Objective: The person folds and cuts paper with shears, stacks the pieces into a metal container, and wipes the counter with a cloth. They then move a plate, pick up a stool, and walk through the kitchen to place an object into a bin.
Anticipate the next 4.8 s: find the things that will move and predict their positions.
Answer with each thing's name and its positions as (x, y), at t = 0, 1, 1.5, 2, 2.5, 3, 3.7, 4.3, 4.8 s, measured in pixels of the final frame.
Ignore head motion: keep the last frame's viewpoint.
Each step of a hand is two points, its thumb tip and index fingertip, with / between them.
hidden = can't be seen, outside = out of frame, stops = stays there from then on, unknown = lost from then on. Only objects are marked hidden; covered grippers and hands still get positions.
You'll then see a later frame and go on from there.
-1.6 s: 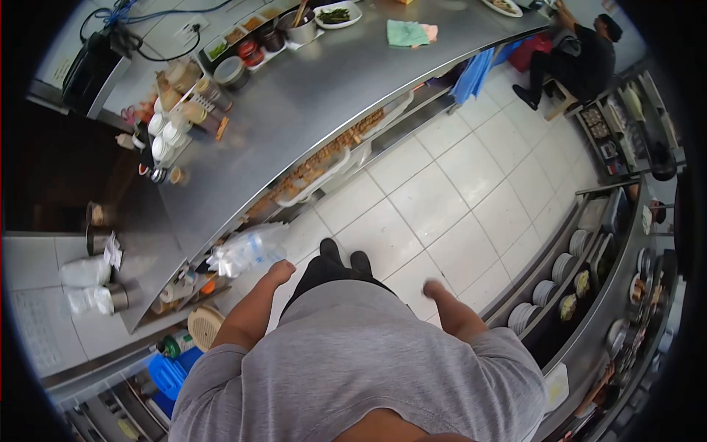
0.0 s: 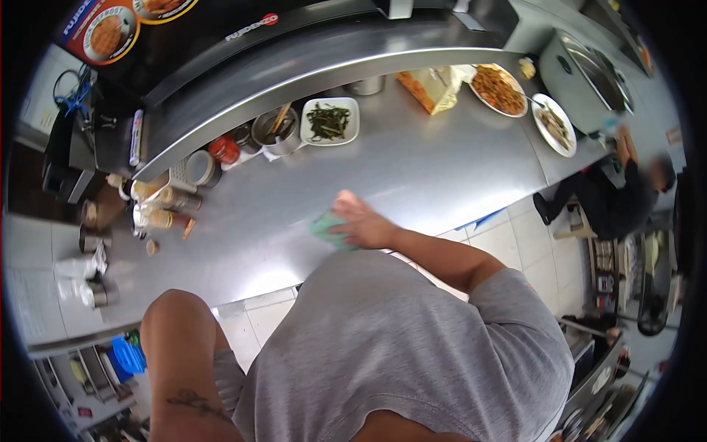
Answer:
green and pink cloth: (333, 228) (508, 171) (390, 181) stops
right hand: (359, 231)/(345, 220) (493, 165)/(503, 156) (384, 233)/(381, 209) (437, 340)/(434, 342) (433, 272)/(431, 270) (445, 284)/(443, 282) (330, 334)/(331, 329) (274, 344)/(276, 340) (214, 340)/(215, 336)

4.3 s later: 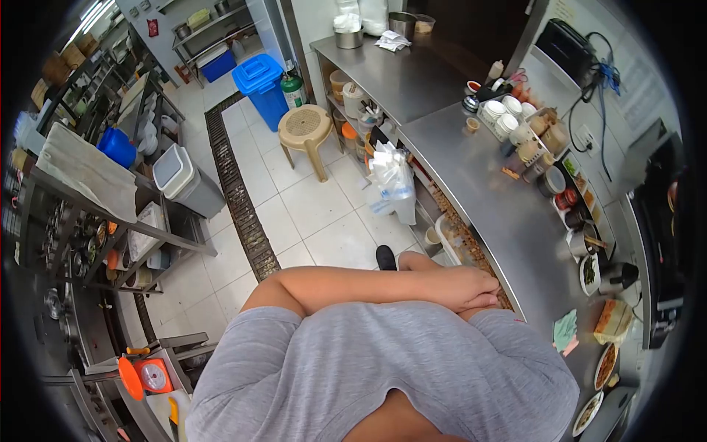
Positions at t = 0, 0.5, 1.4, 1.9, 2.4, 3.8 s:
left hand: (498, 300)/(484, 297) (441, 133)/(428, 144) (233, 76)/(241, 82) (200, 113)/(201, 119) (187, 122)/(188, 125) (285, 126)/(286, 124)
right hand: (413, 276)/(413, 275) (381, 200)/(382, 199) (249, 162)/(252, 163) (207, 129)/(208, 132) (276, 125)/(279, 129) (311, 191)/(315, 194)

